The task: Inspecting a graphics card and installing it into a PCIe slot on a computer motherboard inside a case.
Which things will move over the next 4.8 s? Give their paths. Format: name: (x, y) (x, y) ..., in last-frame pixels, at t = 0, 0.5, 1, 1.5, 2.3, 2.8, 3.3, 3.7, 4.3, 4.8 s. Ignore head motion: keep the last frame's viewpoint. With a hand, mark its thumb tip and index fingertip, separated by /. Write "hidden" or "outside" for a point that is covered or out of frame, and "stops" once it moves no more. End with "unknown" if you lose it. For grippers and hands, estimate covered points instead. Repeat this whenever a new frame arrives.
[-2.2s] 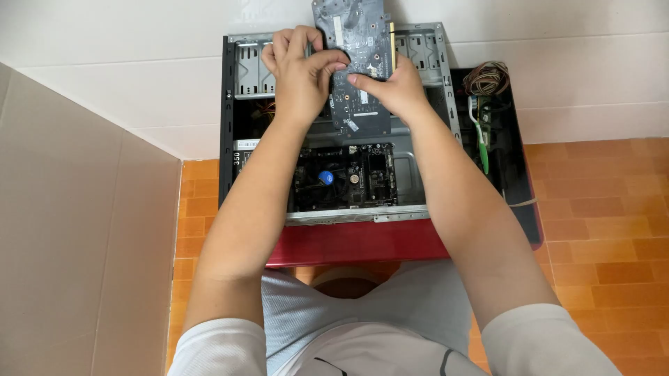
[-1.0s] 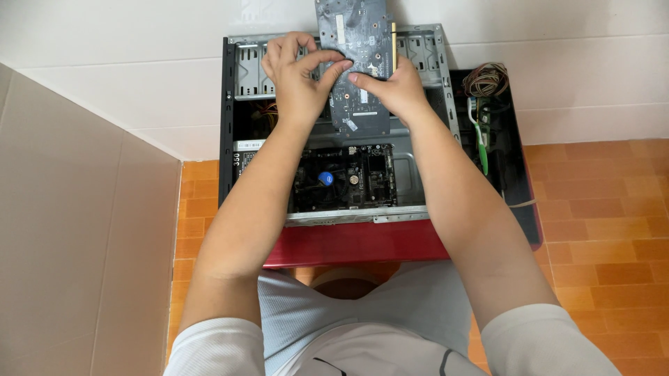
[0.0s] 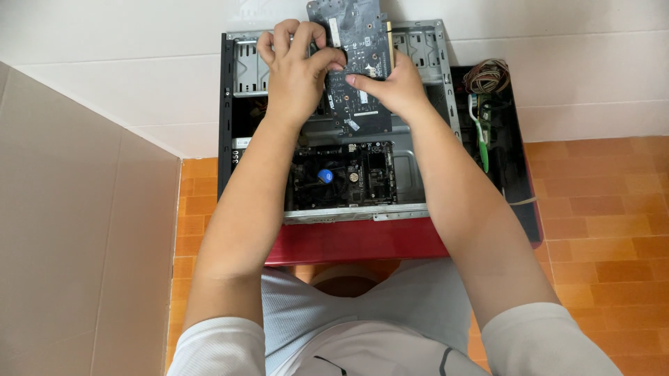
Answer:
black graphics card: (353, 61) (357, 53) (381, 39) (374, 39) (359, 40) (361, 37) (359, 38) (364, 35) (390, 37) (374, 48)
left hand: (339, 62)/(336, 65) (346, 58)/(335, 53) (350, 52)/(343, 53) (352, 51)/(354, 54) (346, 57)/(359, 59) (348, 56)/(352, 60) (346, 56)/(345, 59) (347, 53)/(347, 56) (342, 56)/(328, 20) (366, 85)/(344, 31)
right hand: (353, 83)/(361, 67) (355, 77)/(366, 59) (360, 65)/(387, 42) (367, 58)/(390, 50) (366, 61)/(387, 31) (367, 61)/(389, 36) (363, 59)/(385, 38) (363, 60)/(385, 36) (372, 55)/(399, 38) (367, 72)/(380, 44)

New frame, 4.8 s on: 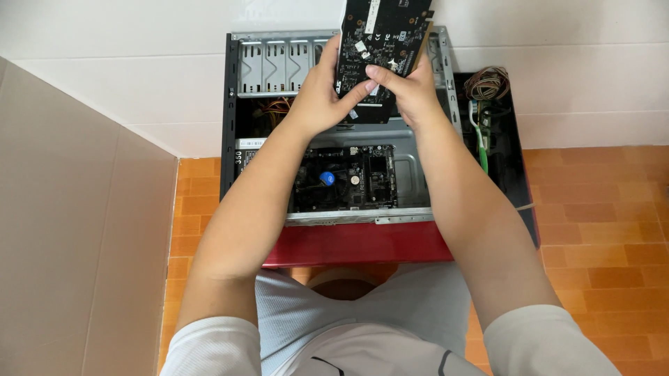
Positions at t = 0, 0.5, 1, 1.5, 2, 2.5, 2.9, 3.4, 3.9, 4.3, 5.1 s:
black graphics card: (380, 50) (379, 52) (374, 52) (366, 50) (374, 57) (377, 60) stops
left hand: (371, 87)/(351, 32) (356, 72)/(351, 37) (354, 71)/(345, 39) (351, 63)/(336, 38) (361, 72)/(346, 48) (363, 80)/(353, 52) (363, 92)/(356, 53) stops
right hand: (372, 74)/(386, 47) (373, 72)/(384, 52) (369, 73)/(381, 51) (379, 57)/(388, 50) (371, 60)/(379, 58) (375, 61)/(381, 57) (378, 59)/(382, 58) (379, 60)/(381, 58) (380, 57)/(382, 57) stops

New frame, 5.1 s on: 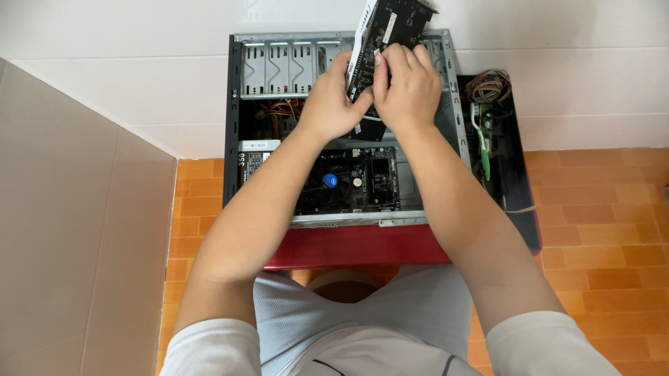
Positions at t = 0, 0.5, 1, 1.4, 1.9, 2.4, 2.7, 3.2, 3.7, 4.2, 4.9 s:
left hand: (365, 94)/(357, 56) (364, 94)/(356, 56) (364, 94)/(356, 54) (367, 92)/(357, 52) (368, 91)/(360, 51) (369, 86)/(359, 45) stops

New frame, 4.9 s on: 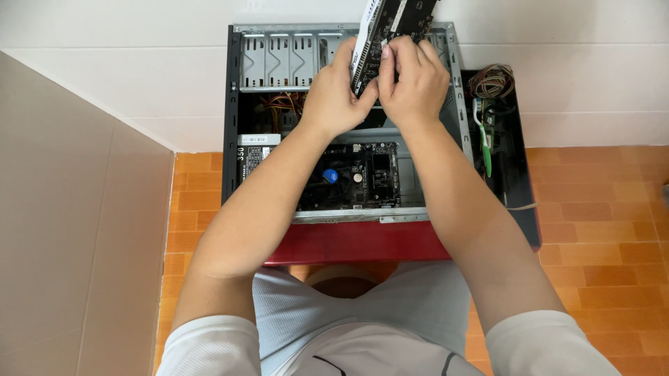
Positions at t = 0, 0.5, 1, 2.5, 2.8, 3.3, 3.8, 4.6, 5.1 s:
black graphics card: (385, 48) (385, 48) (375, 48) (374, 56) (376, 57) (376, 56) (386, 55) (380, 80) (380, 77)
left hand: (369, 86)/(359, 41) (371, 83)/(362, 41) (361, 67)/(352, 29) (351, 61)/(348, 36) (354, 64)/(348, 35) (355, 62)/(347, 35) (367, 59)/(345, 16) (456, 267)/(461, 257) (489, 239)/(490, 234)
right hand: (391, 48)/(390, 54) (394, 48)/(393, 53) (412, 41)/(408, 34) (390, 62)/(380, 53) (389, 60)/(382, 49) (394, 54)/(385, 48) (403, 50)/(395, 43) (395, 65)/(387, 61) (390, 60)/(384, 59)

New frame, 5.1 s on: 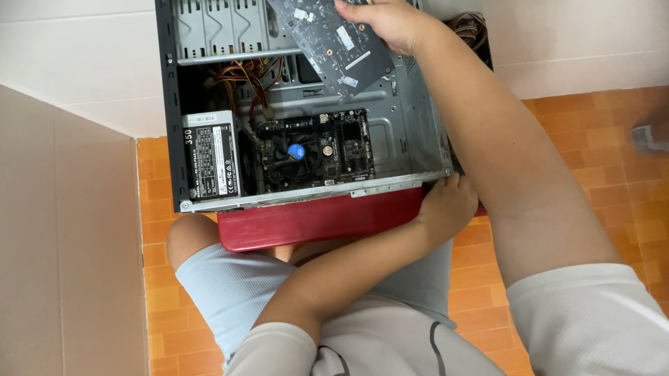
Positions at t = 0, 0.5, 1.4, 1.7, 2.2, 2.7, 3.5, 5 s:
black graphics card: (332, 29) (330, 26) (323, 22) (325, 17) (331, 16) (340, 4) (334, 2) (326, 1)
left hand: (461, 196)/(462, 191) (464, 191)/(468, 172) (434, 232)/(437, 219) (420, 248)/(422, 235) (406, 176)/(409, 170) (343, 13)/(336, 4) (348, 29)/(341, 18) (345, 32)/(344, 18)
right hand: (340, 8)/(336, 8) (340, 8)/(337, 1) (337, 7)/outside (340, 5)/(343, 1) (348, 6)/outside outside outside outside

